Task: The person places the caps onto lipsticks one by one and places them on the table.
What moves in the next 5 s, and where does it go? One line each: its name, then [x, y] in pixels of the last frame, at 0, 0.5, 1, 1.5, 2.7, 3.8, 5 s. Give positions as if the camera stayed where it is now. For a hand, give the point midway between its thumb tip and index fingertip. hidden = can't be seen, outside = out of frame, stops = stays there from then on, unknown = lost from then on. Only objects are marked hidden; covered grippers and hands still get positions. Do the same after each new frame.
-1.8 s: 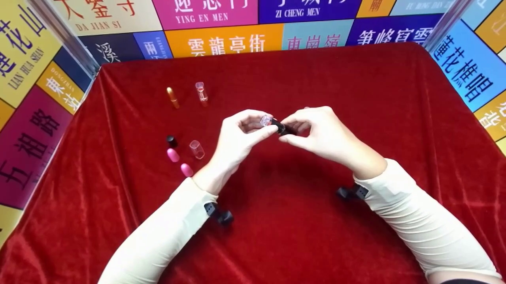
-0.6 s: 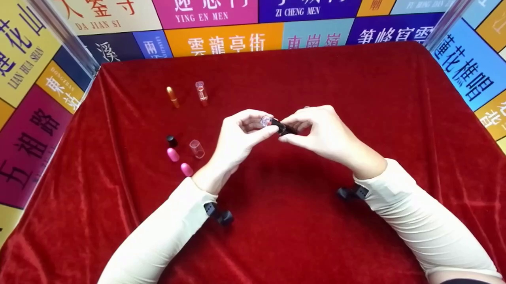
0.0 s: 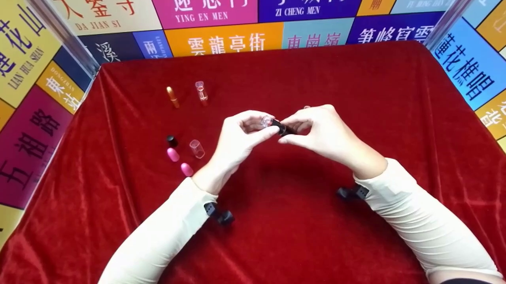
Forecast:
black lipstick with clear cap: [276, 125] [272, 121] [231, 87] [234, 79] [237, 89] stops
pink lipstick base: hidden hidden [344, 142] [344, 142] [343, 142] [341, 143] [340, 118]
left hand: [281, 120] [277, 115] [237, 77] [242, 68] [240, 83] [181, 146] [181, 151]
right hand: [285, 131] [285, 127] [340, 85] [349, 133] [343, 144] [341, 145] [342, 122]

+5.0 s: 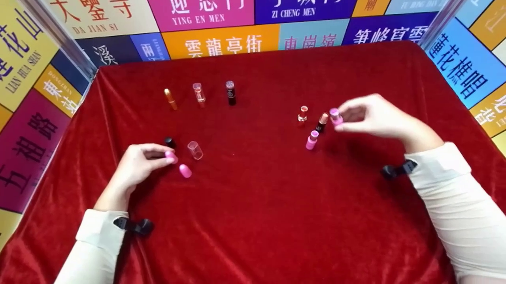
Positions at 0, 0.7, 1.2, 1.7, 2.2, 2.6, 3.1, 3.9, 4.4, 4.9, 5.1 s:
pink lipstick base: [336, 118] [307, 108] [291, 116] [286, 116] [284, 115] [284, 117] [283, 118] stops
pink lipstick cap: [171, 157] [164, 148] [197, 100] [257, 88] [263, 99] [267, 103] [268, 105] [272, 109] stops
left hand: [180, 152] [173, 142] [204, 95] [262, 82] [268, 92] [272, 97] [274, 99] [278, 103] [280, 106] stops
right hand: [338, 121] [310, 111] [298, 119] [292, 119] [289, 119] [289, 120] [288, 121] [287, 121] stops

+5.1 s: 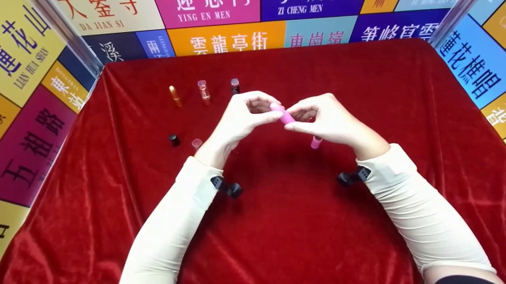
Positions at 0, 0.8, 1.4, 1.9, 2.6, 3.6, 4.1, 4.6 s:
pink lipstick base: [287, 119] [287, 119] [288, 119] [292, 114] [299, 103] [277, 82] [266, 89] [265, 96]
pink lipstick cap: [277, 110] [279, 110] [278, 110] [283, 103] [292, 91] [279, 65] [265, 75] [265, 85]
left hand: [286, 107] [287, 108] [287, 107] [242, 94] [184, 127] [184, 135] stops
right hand: [289, 120] [290, 121] [290, 121] [294, 113] [301, 104] [279, 76] [270, 83] [270, 90]

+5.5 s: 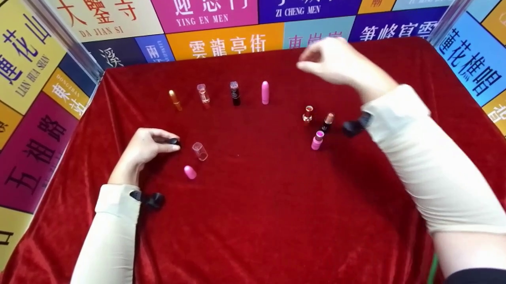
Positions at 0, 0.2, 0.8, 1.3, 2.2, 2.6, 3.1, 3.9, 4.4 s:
black lipstick base with rose-gold tube: [327, 123] [327, 123] [327, 123] [326, 123] [326, 123] [325, 120] [316, 87] [265, 104] [265, 104]
black lipstick cap: [175, 143] [174, 143] [174, 142] [174, 142] [222, 84] [224, 85] [232, 86] [239, 89] [243, 91]
left hand: [185, 139] [184, 139] [184, 139] [184, 137] [229, 77] [231, 77] [238, 78] [245, 82] [248, 83]
right hand: [302, 61] [319, 75] [332, 123] [330, 125] [330, 125] [330, 123] [318, 92] [272, 109] [273, 108]

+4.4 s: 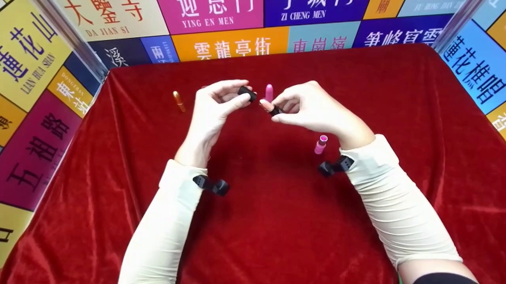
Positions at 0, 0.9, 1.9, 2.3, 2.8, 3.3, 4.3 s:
black lipstick cap: [247, 94] [253, 100] [255, 102] stops
left hand: [253, 86] [260, 92] [263, 95] stops

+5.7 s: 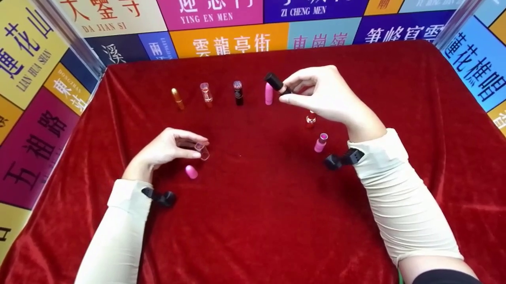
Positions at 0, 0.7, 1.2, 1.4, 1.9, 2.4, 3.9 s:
black lipstick base with rose-gold tube: [285, 92] [302, 77] [303, 92] [303, 95] stops
black lipstick cap: [274, 81] [300, 59] [305, 78] [305, 83] stops
clear plastic lipstick cap: [202, 151] [202, 150] [203, 149] [203, 149] [202, 149] [202, 150] [224, 93]
left hand: [209, 145] [209, 144] [209, 145] [209, 144] [209, 144] [209, 144] [229, 82]
right hand: [285, 91] [302, 71] [307, 87] [307, 91] [307, 93] [318, 112] [313, 120]

